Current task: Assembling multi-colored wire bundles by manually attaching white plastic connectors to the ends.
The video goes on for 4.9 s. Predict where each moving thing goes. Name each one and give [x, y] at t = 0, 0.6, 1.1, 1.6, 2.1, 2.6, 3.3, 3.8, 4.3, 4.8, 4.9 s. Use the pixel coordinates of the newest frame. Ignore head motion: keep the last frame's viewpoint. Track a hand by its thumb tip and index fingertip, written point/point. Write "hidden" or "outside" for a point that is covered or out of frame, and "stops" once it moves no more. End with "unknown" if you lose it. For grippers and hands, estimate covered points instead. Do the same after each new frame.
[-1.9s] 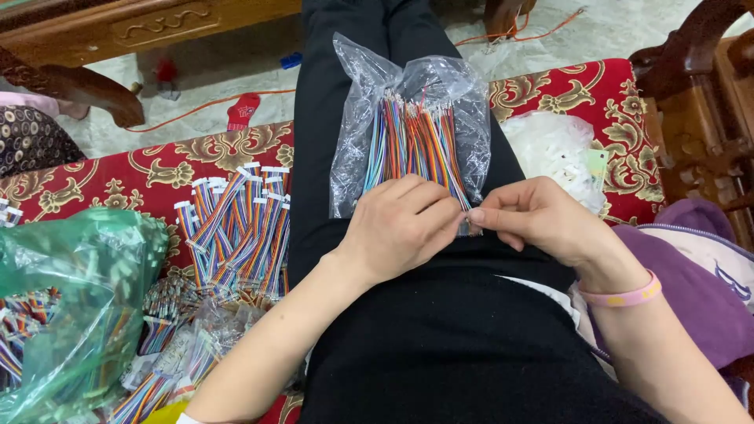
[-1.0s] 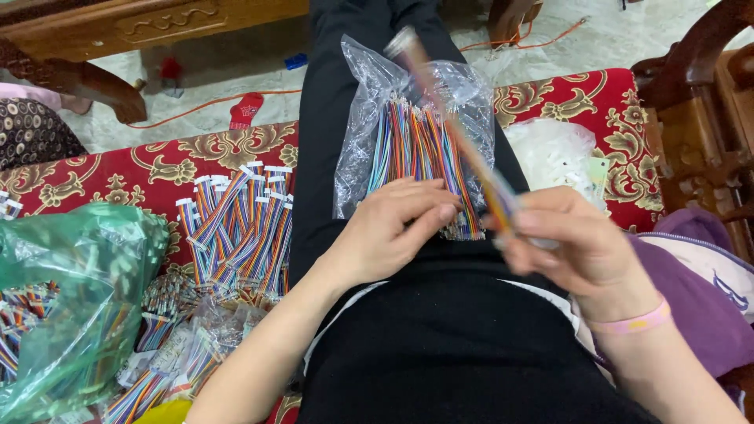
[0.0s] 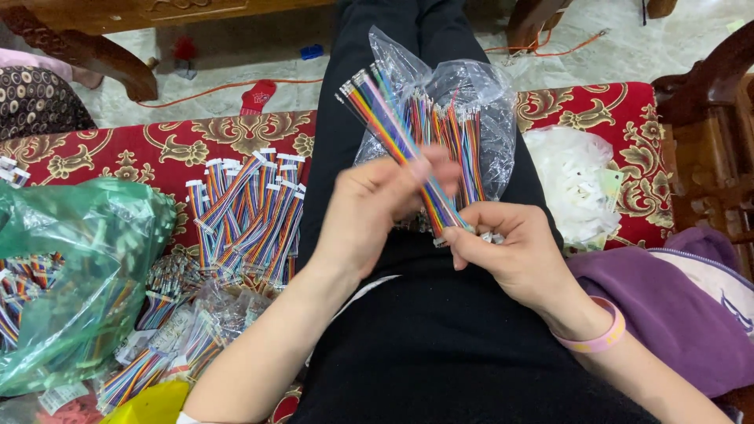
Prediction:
multi-colored wire bundle: [401, 153] [385, 182] [396, 251] [396, 255] [395, 255] [400, 252] [397, 251] [354, 231] [367, 258] [366, 257] [363, 267]
white plastic connector: hidden hidden hidden hidden hidden hidden hidden [439, 189] [434, 211] [431, 233] [432, 236]
handful of white plastic connectors: [491, 238] [478, 248] hidden hidden hidden hidden hidden [459, 223] [459, 239] [468, 232] [469, 236]
left hand: [430, 163]/[445, 153] [381, 120]/[405, 107] [449, 217]/[440, 230] [451, 220]/[446, 237] [445, 218]/[444, 234] [442, 215]/[453, 223] [437, 212]/[442, 225] [391, 187]/[404, 194] [417, 257]/[428, 254] [416, 250]/[425, 250] [419, 259]/[424, 260]
right hand: [444, 230]/[446, 247] [428, 257]/[412, 243] [466, 176]/[435, 185] [453, 176]/[480, 224] [450, 181]/[473, 233] [456, 174]/[440, 209] [455, 171]/[479, 235] [446, 203]/[413, 170] [439, 212]/[431, 200] [433, 245]/[418, 224] [440, 242]/[426, 229]

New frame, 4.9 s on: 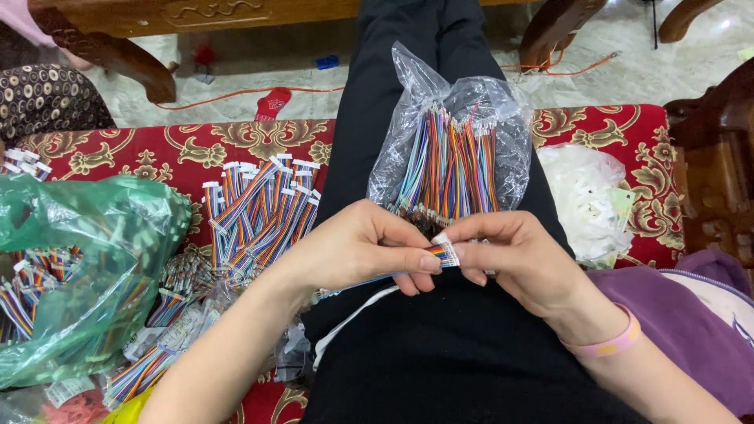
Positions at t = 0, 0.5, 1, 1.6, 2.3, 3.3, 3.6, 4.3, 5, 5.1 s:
multi-colored wire bundle: [379, 274] [370, 269] [369, 269] [368, 269] [398, 253] [403, 238] [328, 213] hidden hidden hidden
white plastic connector: [447, 247] [449, 247] [448, 250] [446, 249] [440, 244] [431, 231] [355, 178] hidden hidden hidden
handful of white plastic connectors: [484, 248] [487, 268] [493, 270] [491, 242] [488, 247] [480, 239] hidden hidden hidden hidden
left hand: [436, 269]/[441, 270] [431, 267]/[434, 272] [433, 268]/[432, 274] [431, 265]/[429, 271] [420, 256]/[424, 268] [418, 238]/[416, 255] [352, 193]/[362, 204] [360, 170]/[325, 104] [469, 230]/[476, 206] [460, 196]/[465, 158]
right hand: [455, 253]/[441, 240] [458, 251]/[440, 240] [455, 255]/[441, 242] [451, 253]/[441, 239] [443, 246]/[438, 237] [436, 237]/[429, 228] [511, 171]/[496, 169] [482, 229]/[489, 238] [484, 232]/[487, 228] [497, 225]/[503, 233]

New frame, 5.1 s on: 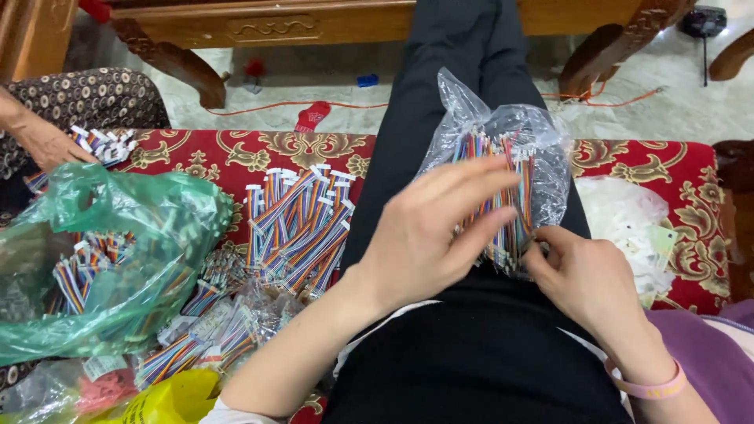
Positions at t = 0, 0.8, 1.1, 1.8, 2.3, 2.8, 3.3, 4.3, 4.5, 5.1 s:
multi-colored wire bundle: [525, 206] [533, 171] [535, 184] [508, 184] [515, 194] [484, 206] [471, 212] [456, 213] [473, 211] [449, 240]
left hand: [509, 216]/[516, 181] [518, 190]/[525, 156] [526, 196]/[537, 194] [519, 253]/[537, 257] [531, 257]/[554, 247] [500, 201]/[515, 188] [470, 175]/[493, 166] [484, 175]/[499, 175] [495, 177]/[510, 179] [507, 217]/[429, 211]
right hand: [533, 250]/[539, 259] [563, 198]/[566, 189] [571, 208]/[569, 212] [518, 268]/[505, 279] [526, 272]/[516, 280] [502, 272]/[503, 285] [491, 278]/[490, 293] [496, 225]/[483, 242] [494, 218]/[478, 219] [501, 178]/[491, 179]

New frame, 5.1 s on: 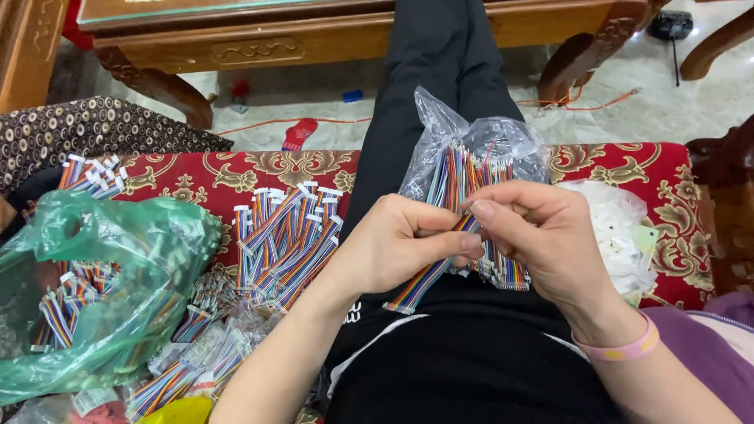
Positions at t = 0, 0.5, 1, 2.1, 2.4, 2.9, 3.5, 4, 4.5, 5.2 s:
multi-colored wire bundle: [431, 269] [429, 278] [429, 282] [429, 284] [429, 284] [453, 254] [419, 284] [411, 296] [417, 305] [415, 312]
white plastic connector: hidden hidden hidden hidden hidden hidden [485, 268] [465, 270] [473, 276] [473, 281]
handful of white plastic connectors: hidden hidden hidden hidden hidden hidden [500, 271] [498, 276] [496, 289] [495, 282]
left hand: [484, 246]/[409, 243] [473, 250]/[470, 265] [468, 256]/[481, 259] [477, 248]/[487, 257] [483, 250]/[487, 261] [476, 249]/[482, 250] [454, 272]/[463, 279] [448, 287]/[460, 289] [456, 291]/[468, 293] [454, 301]/[463, 306]
right hand: [478, 204]/[468, 205] [476, 213]/[459, 219] [469, 221]/[458, 227] [486, 210]/[517, 270] [486, 213]/[483, 264] [472, 216]/[463, 218] [485, 258]/[466, 234] [470, 281]/[453, 249] [476, 287]/[450, 262] [476, 289]/[456, 264]

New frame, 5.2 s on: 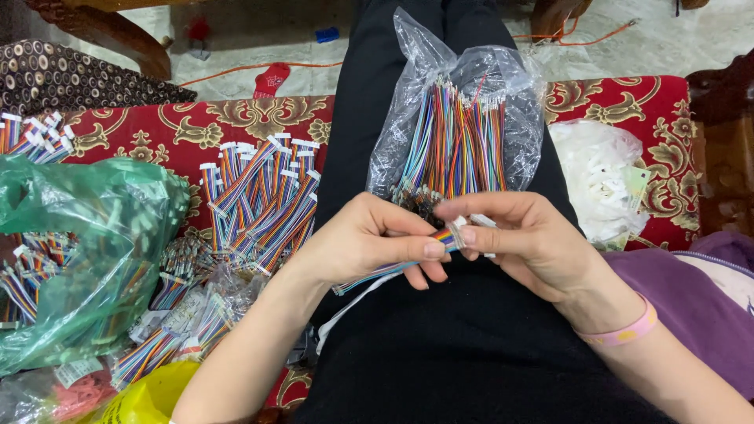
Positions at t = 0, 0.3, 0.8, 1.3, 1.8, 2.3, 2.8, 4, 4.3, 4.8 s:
multi-colored wire bundle: [396, 266] [398, 269] [387, 264] [381, 256] [375, 256] [373, 256] [386, 242] [411, 221] [411, 216] [371, 216]
white plastic connector: [459, 230] [445, 232] [457, 225] [459, 224] [456, 226] [451, 223] [445, 221] [442, 215] [449, 210] [451, 204]
handful of white plastic connectors: [484, 230] [487, 258] [499, 252] [497, 249] [496, 251] [498, 251] [490, 227] [483, 222] [483, 216] hidden
left hand: [439, 253]/[449, 257] [448, 261]/[454, 270] [439, 251]/[445, 259] [433, 242]/[441, 254] [432, 243]/[435, 254] [436, 243]/[423, 254] [437, 234]/[420, 254] [426, 226]/[402, 238] [431, 224]/[433, 208] [425, 218]/[420, 229]
right hand: [464, 238]/[441, 212] [454, 235]/[435, 225] [467, 234]/[453, 221] [470, 229]/[455, 216] [467, 233]/[455, 218] [459, 228]/[450, 217] [445, 225]/[443, 223] [446, 219]/[443, 212] [454, 211]/[448, 205] [457, 205]/[454, 206]

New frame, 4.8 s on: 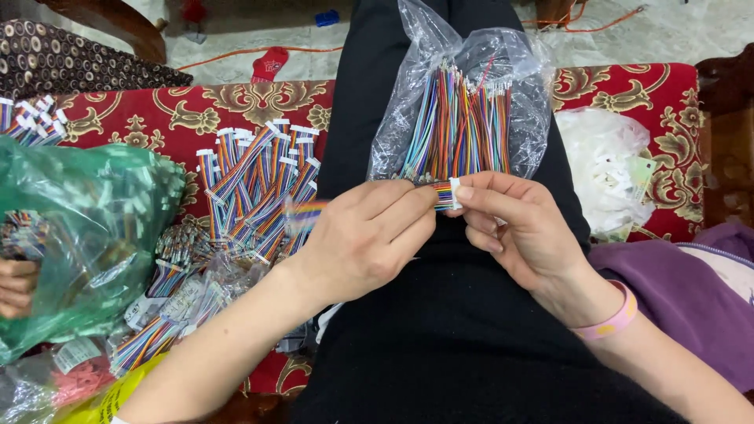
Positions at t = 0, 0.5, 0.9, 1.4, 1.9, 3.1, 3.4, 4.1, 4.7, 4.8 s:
multi-colored wire bundle: [371, 205] [365, 201] [366, 197] [410, 209] [417, 206] hidden hidden hidden hidden hidden
multi-colored wire bundle: hidden hidden hidden hidden hidden [493, 155] [494, 157] [521, 166] [492, 154] [485, 126]
left hand: [428, 207]/[423, 218] [436, 211]/[435, 215] [427, 209]/[433, 203] [427, 214]/[407, 220] [431, 205]/[409, 216] [479, 204]/[462, 187] [487, 195]/[464, 185] [458, 179]/[459, 201] [459, 214]/[480, 194] [477, 222]/[498, 195]
right hand: [461, 194]/[457, 195] [460, 194]/[458, 196] [459, 195]/[455, 197] [457, 202]/[453, 195] [456, 200]/[453, 193] [490, 213]/[494, 195] [501, 203]/[496, 194] [531, 229]/[513, 257] [500, 208]/[501, 231] [492, 213]/[476, 209]

